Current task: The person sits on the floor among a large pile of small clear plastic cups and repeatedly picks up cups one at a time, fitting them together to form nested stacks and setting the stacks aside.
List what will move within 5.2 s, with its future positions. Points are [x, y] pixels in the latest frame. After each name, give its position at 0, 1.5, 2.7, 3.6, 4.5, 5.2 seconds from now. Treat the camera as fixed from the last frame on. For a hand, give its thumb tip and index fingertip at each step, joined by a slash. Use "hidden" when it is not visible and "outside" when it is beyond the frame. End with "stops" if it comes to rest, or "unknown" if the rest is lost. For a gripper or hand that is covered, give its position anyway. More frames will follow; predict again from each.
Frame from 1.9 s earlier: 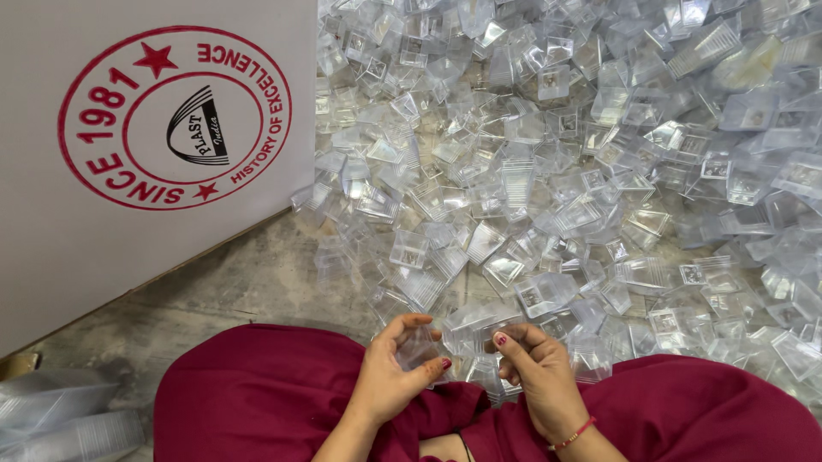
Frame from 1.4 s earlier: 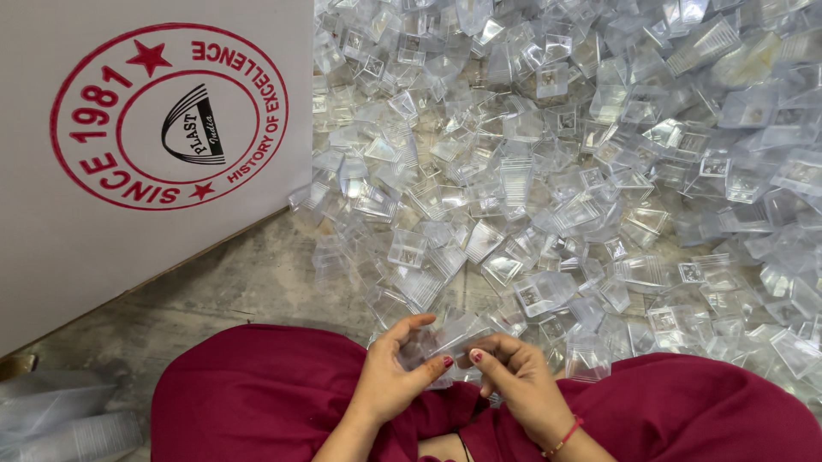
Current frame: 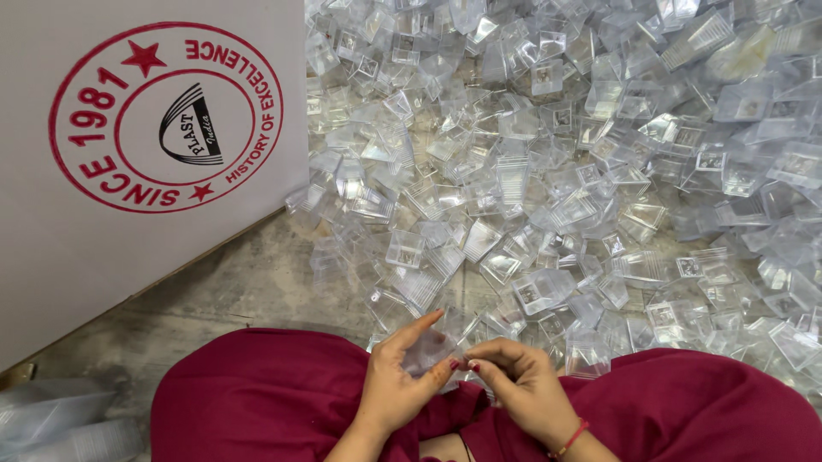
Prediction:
stack of clear plastic cups: [430, 355] [413, 360] [413, 349] [430, 358] [418, 355] [383, 387]
clear plastic cup: hidden hidden hidden hidden [471, 348] [518, 335]
left hand: [453, 368]/[440, 314] [405, 331]/[416, 319] [427, 354]/[408, 305] [443, 366]/[426, 311] [432, 364]/[420, 312] [344, 354]/[392, 321]
right hand: [477, 365]/[464, 358] [506, 352]/[502, 337] [500, 310]/[497, 305] [476, 351]/[468, 339] [505, 344]/[487, 339] [528, 330]/[515, 319]

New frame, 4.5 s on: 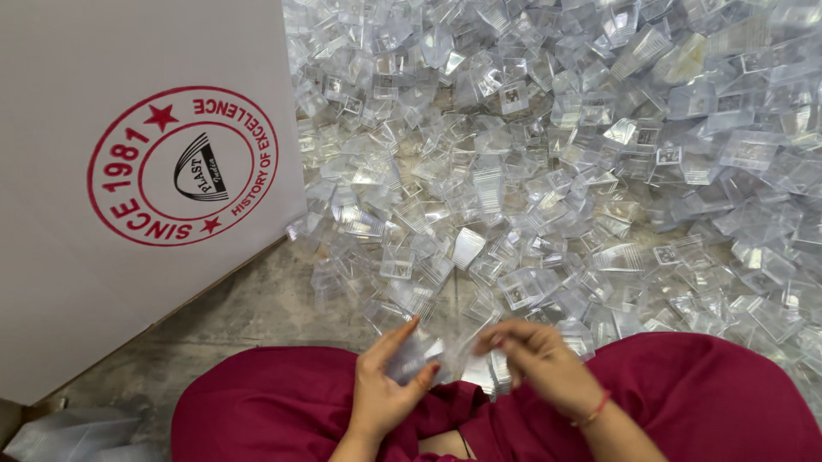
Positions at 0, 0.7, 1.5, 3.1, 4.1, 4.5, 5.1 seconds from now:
stack of clear plastic cups: [416, 358] [384, 390] [389, 391] hidden hidden hidden hidden
clear plastic cup: [467, 349] [509, 332] [491, 354] [492, 309] [460, 326] [483, 312] hidden
stack of clear plastic cups: hidden hidden hidden hidden [420, 368] [415, 358] [436, 360]
left hand: [430, 366]/[415, 318] [346, 360]/[390, 329] [355, 361]/[407, 338] [221, 379]/[200, 368] [390, 342]/[414, 340] [398, 355]/[426, 338] [448, 383]/[428, 331]
right hand: [499, 343]/[481, 339] [517, 326]/[505, 318] [497, 334]/[485, 337] [502, 306]/[483, 306] [474, 313]/[453, 315] [495, 311]/[480, 311] [484, 344]/[455, 351]

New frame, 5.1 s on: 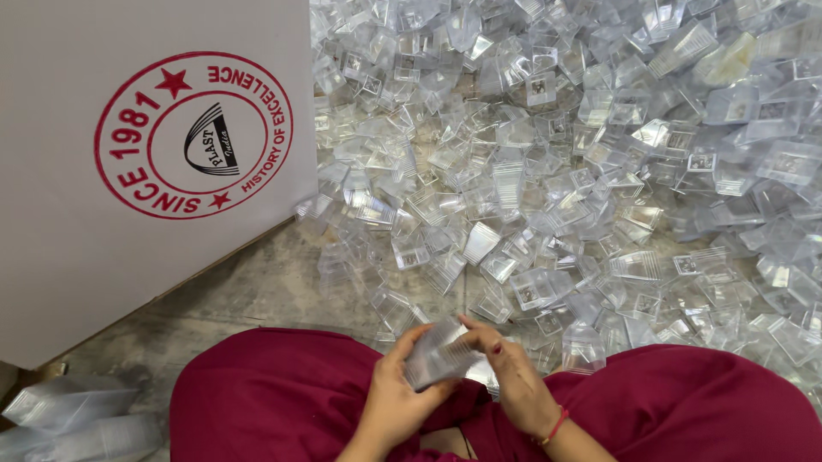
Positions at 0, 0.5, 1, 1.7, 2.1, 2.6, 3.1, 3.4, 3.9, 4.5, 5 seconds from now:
stack of clear plastic cups: [439, 355] [443, 345] [440, 341] [452, 344] [449, 348] [446, 350] [439, 349] stops
left hand: [450, 379]/[432, 325] [443, 374]/[433, 320] [445, 351]/[435, 320] [443, 351]/[440, 325] [441, 360]/[435, 329] [450, 357]/[442, 330] stops
right hand: [490, 344]/[459, 348] [476, 350]/[459, 332] [469, 349]/[465, 340] [478, 344]/[477, 330] [471, 356]/[465, 339] [469, 362]/[463, 347] [465, 361]/[458, 347] [468, 357]/[460, 345] [467, 357]/[454, 346] stops

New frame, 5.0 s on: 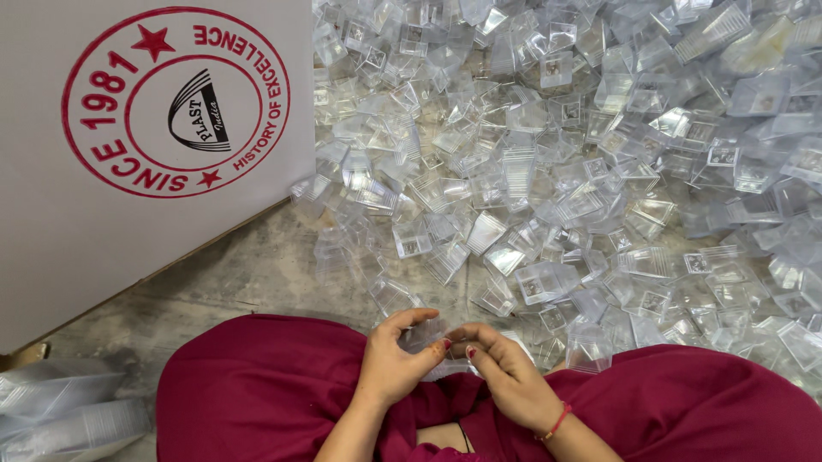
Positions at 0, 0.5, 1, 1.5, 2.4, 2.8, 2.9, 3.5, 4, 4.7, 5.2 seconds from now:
stack of clear plastic cups: [434, 344] [427, 350] [364, 360] outside hidden hidden hidden hidden hidden hidden hidden
clear plastic cup: hidden [487, 328] [512, 320] [501, 311] [428, 337] [405, 330] [394, 322] hidden hidden hidden hidden
stack of clear plastic cups: hidden hidden hidden hidden hidden hidden hidden [416, 333] [438, 362] [421, 366] [427, 365]
left hand: [446, 345]/[435, 314] [427, 334]/[433, 301] [348, 313]/[394, 303] outside [349, 384]/[336, 344] [394, 330]/[402, 299] [371, 319]/[386, 288] [427, 330]/[421, 297] [426, 342]/[443, 324] [405, 326]/[445, 341] [423, 347]/[442, 338]
right hand: [469, 352]/[450, 338] [494, 325]/[492, 324] [503, 308]/[497, 312] [500, 303]/[497, 303] [457, 350]/[444, 326] [462, 323]/[458, 304] [439, 326]/[437, 299] [490, 306]/[486, 302] [478, 386]/[467, 364] [464, 379]/[452, 357] [480, 365]/[468, 366]

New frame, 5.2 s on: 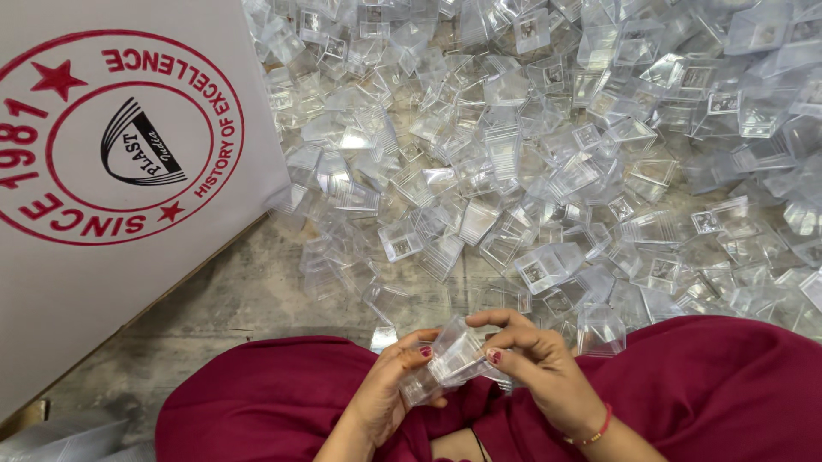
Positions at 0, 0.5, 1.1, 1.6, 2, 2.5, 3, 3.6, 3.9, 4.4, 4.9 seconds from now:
stack of clear plastic cups: [434, 367] [435, 373] [434, 376] [405, 365] [408, 349] [364, 329] [350, 325] [398, 344] [411, 350] [432, 359] [434, 347]
clear plastic cup: [467, 344] [476, 346] [477, 340] [499, 319] [677, 374] outside hidden hidden hidden hidden hidden
clear plastic cup: hidden hidden hidden hidden hidden hidden hidden hidden [540, 251] [519, 266] [502, 251]
left hand: [428, 349]/[447, 334] [436, 356]/[448, 331] [423, 356]/[452, 333] [390, 326]/[438, 323] [374, 309]/[421, 308] [352, 296]/[379, 292] [353, 289]/[373, 284] [382, 316]/[396, 303] [395, 331]/[406, 306] [420, 344]/[431, 309] [445, 354]/[428, 299]
right hand: [488, 362]/[476, 363] [504, 358]/[491, 361] [501, 319]/[471, 326] [492, 326]/[510, 285] [715, 405]/[699, 336] outside outside [713, 410]/[730, 375] [521, 269]/[533, 256] [552, 265]/[537, 257] [540, 268]/[535, 256]

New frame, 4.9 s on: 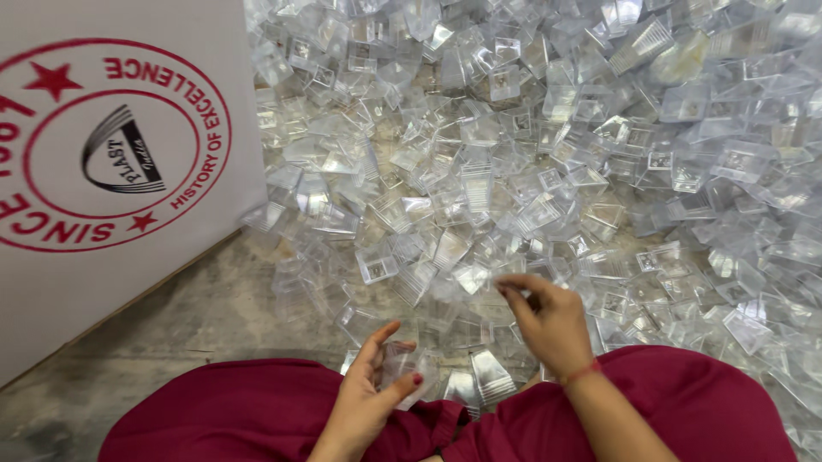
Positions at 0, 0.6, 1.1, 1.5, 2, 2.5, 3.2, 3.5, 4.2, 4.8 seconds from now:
stack of clear plastic cups: [403, 372] [389, 366] [325, 389] outside hidden hidden hidden hidden hidden hidden
clear plastic cup: hidden hidden hidden hidden hidden hidden hidden hidden [350, 164] [355, 280]
left hand: [414, 380]/[399, 324] [373, 365]/[386, 315] [273, 389]/[312, 340] outside outside/[103, 450] outside/[53, 461] [314, 261]/[294, 230] [315, 236]/[277, 209] [353, 215]/[356, 190] [335, 265]/[341, 242]
right hand: [507, 297]/[503, 286] [473, 329]/[462, 315] [461, 327]/[452, 317] [464, 318]/[455, 307] [464, 327]/[458, 317] [441, 356]/[438, 346] [431, 330]/[435, 291] [431, 315]/[440, 281] [422, 313]/[430, 286] [398, 323]/[423, 262]

